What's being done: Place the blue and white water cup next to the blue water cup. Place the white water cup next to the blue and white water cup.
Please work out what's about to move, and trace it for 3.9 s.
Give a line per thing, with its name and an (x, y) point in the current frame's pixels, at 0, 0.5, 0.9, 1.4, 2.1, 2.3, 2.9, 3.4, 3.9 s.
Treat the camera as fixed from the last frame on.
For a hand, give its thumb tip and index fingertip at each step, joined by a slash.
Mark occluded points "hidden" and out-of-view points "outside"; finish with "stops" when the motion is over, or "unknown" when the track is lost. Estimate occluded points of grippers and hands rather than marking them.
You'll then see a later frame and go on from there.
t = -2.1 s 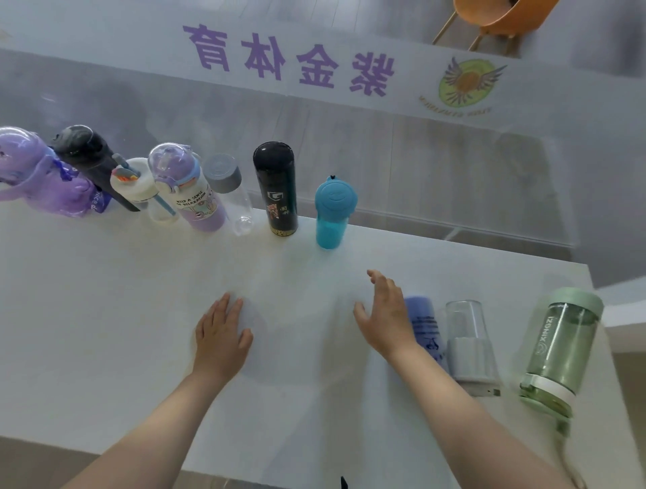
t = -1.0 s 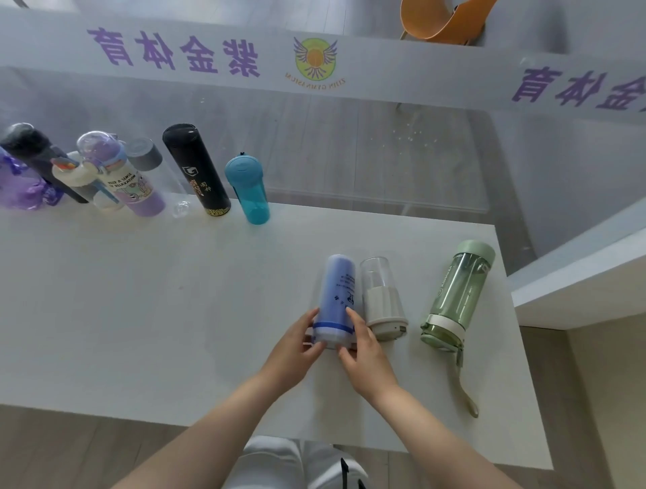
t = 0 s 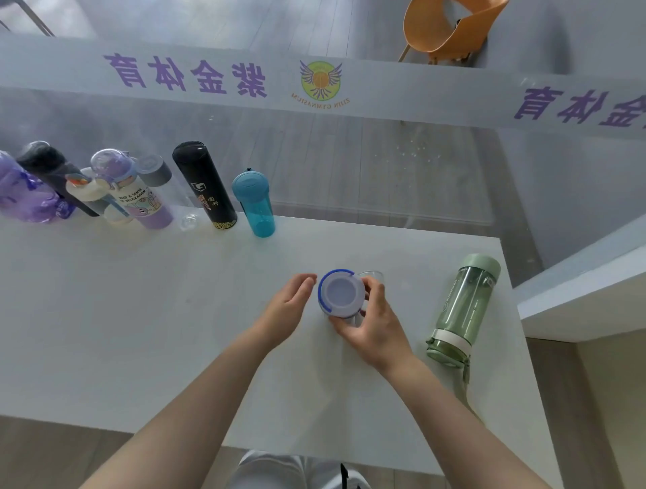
blue and white cup: (342, 296) (329, 265) (314, 221) (307, 202) stops
white and clear cup: (374, 277) (374, 277) (374, 277) (374, 277) (374, 277) (374, 277) (363, 315) (362, 326) (336, 323)
left hand: (313, 281)/(319, 279) (253, 329)/(248, 308) (250, 331)/(248, 308) (250, 332)/(250, 308) (251, 333)/(250, 309) (252, 332)/(249, 309) (251, 332)/(248, 307) (251, 332)/(249, 307) (312, 341)/(306, 301)
right hand: (329, 318)/(356, 282) (313, 275)/(337, 236) (296, 225)/(321, 194) (289, 203)/(314, 174) (341, 261)/(354, 234) (361, 295)/(374, 268) (383, 316)/(353, 284) (378, 340)/(350, 310) (333, 344)/(340, 300)

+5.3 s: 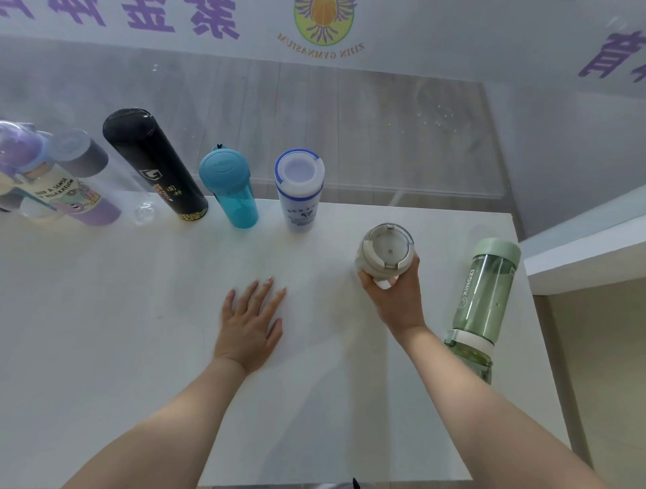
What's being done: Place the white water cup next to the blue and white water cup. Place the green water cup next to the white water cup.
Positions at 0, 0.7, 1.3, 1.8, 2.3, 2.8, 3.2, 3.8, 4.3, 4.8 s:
white and clear cup: (385, 256) (374, 198) stops
green bottle with strap: (483, 303) (483, 303) (483, 303) (483, 303) (480, 302) (497, 309) (540, 312) (546, 290) (508, 265) (481, 238)
left hand: (277, 321)/(279, 293) (272, 321)/(279, 292) (273, 322)/(278, 294) (354, 342)/(340, 317) (488, 373)/(455, 321) (510, 362)/(492, 320) (577, 318)/(525, 312) (583, 272)/(529, 304) (506, 297)/(499, 256) (462, 287)/(462, 242)
right hand: (360, 273)/(394, 246) (350, 217)/(383, 196) (386, 262)/(408, 235) (521, 345)/(494, 307) (509, 348)/(488, 306) (508, 344)/(503, 297) (601, 324)/(580, 297) (563, 321)/(586, 263) (520, 302)/(547, 250) (474, 269)/(502, 229)

